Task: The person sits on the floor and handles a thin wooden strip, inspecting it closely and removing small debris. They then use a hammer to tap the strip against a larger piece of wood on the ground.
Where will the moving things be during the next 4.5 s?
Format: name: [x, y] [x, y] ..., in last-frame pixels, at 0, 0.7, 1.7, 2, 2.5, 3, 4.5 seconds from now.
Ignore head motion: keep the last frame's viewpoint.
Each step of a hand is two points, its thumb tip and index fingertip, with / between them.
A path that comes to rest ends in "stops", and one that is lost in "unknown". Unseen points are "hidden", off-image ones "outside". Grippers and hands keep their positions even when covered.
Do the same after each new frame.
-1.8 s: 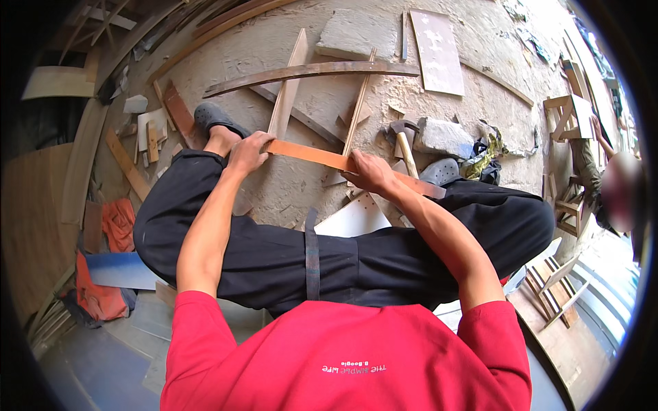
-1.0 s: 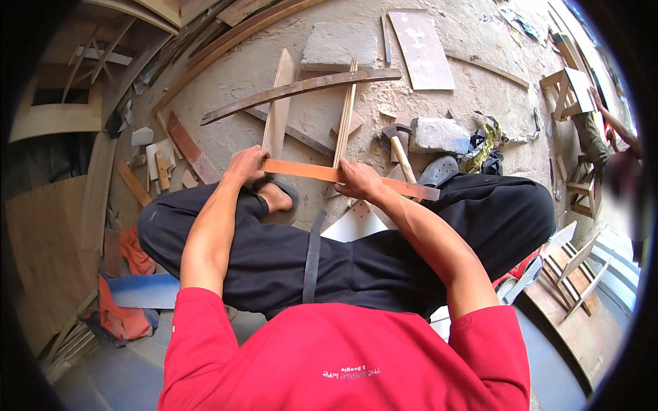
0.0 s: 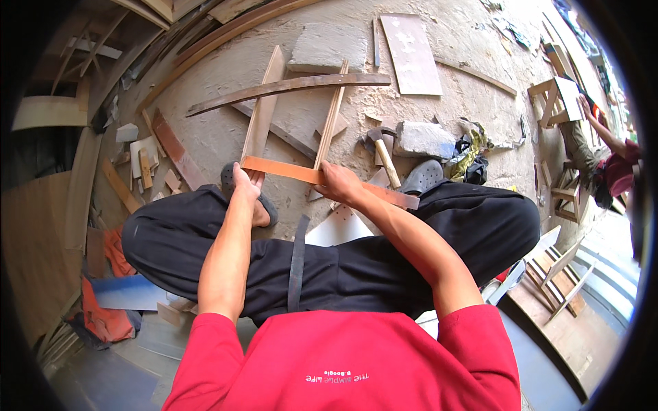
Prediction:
left hand: [234, 164]/[250, 162] [249, 161]/[258, 158] [249, 160]/[260, 157] [248, 161]/[258, 156] [243, 162]/[257, 155] [243, 159]/[253, 153] [236, 158]/[253, 158]

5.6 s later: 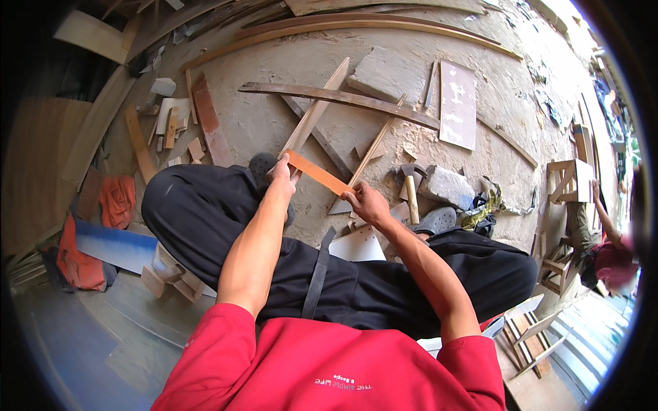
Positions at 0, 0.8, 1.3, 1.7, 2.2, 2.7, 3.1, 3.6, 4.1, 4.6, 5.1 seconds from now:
left hand: [286, 154]/[287, 156] [282, 155]/[293, 157] [281, 149]/[281, 150] [285, 152]/[280, 153] [268, 149]/[268, 151] [273, 154]/[284, 159] [276, 155]/[282, 159] stops

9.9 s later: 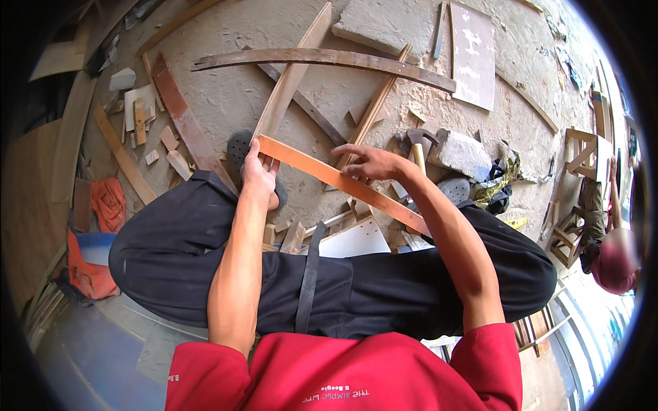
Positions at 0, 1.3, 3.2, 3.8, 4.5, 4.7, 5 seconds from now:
right hand: [344, 175]/[341, 162] [345, 173]/[346, 181] stops

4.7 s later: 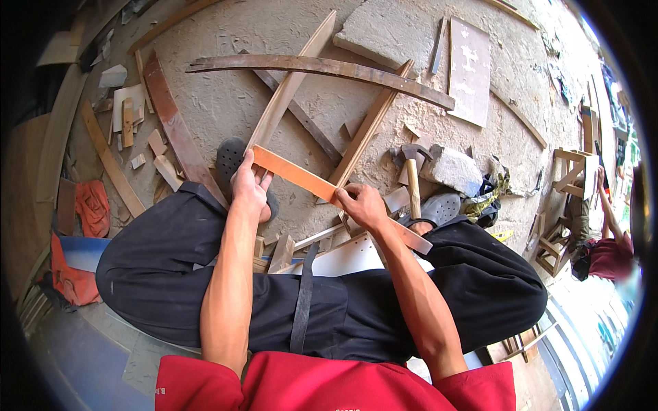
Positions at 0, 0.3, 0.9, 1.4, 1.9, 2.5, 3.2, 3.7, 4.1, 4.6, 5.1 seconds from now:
thin orange-brown wooden strip: [338, 195] [339, 196] [339, 196] [339, 195] [337, 194] [338, 194] [338, 194] [340, 193] [347, 190] [422, 204] [432, 232]
left hand: [249, 148]/[254, 151] [249, 148]/[254, 150] [248, 147]/[255, 149] [234, 151]/[255, 156] [269, 148]/[277, 157] [276, 149]/[277, 159] [275, 149]/[278, 158] [276, 149]/[276, 154] [279, 141]/[282, 145] [410, 187]/[396, 144] [413, 234]/[387, 220]
right hand: [339, 191]/[342, 195] [339, 190]/[342, 195] [340, 190]/[344, 196] [339, 189]/[344, 195] [340, 190]/[343, 194] [340, 190]/[345, 196] [340, 189]/[349, 201] [342, 189]/[348, 198] [352, 186]/[357, 189] [435, 200]/[433, 186] [430, 239]/[436, 226]

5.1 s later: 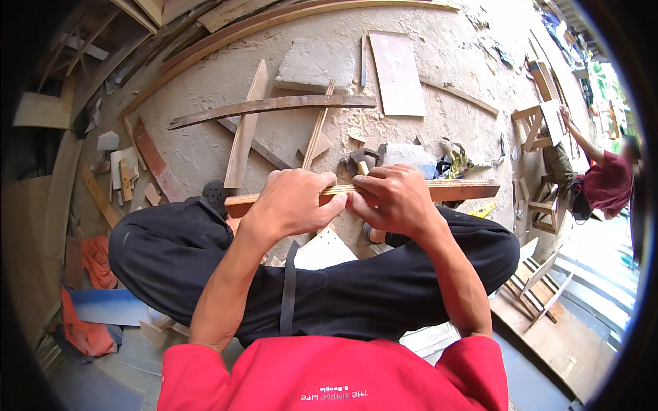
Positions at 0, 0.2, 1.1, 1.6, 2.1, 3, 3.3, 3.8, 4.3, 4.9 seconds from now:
thin orange-brown wooden strip: [358, 193] [359, 203] [361, 215] [358, 217] [380, 189] [390, 189] [393, 192] [390, 192] stops
left hand: [339, 197]/[320, 195] [340, 207]/[324, 210] [342, 214]/[326, 212] [341, 214]/[324, 214] [346, 196]/[340, 221] [354, 195]/[338, 229] [354, 194]/[336, 231] [351, 192]/[331, 225] [351, 199]/[333, 228] [351, 203]/[340, 227]
right hand: [358, 198]/[361, 188] [351, 209]/[370, 209] [355, 215]/[364, 215] [355, 211]/[360, 209] [412, 155]/[416, 142] [419, 152]/[421, 145] [421, 158]/[423, 158] stops

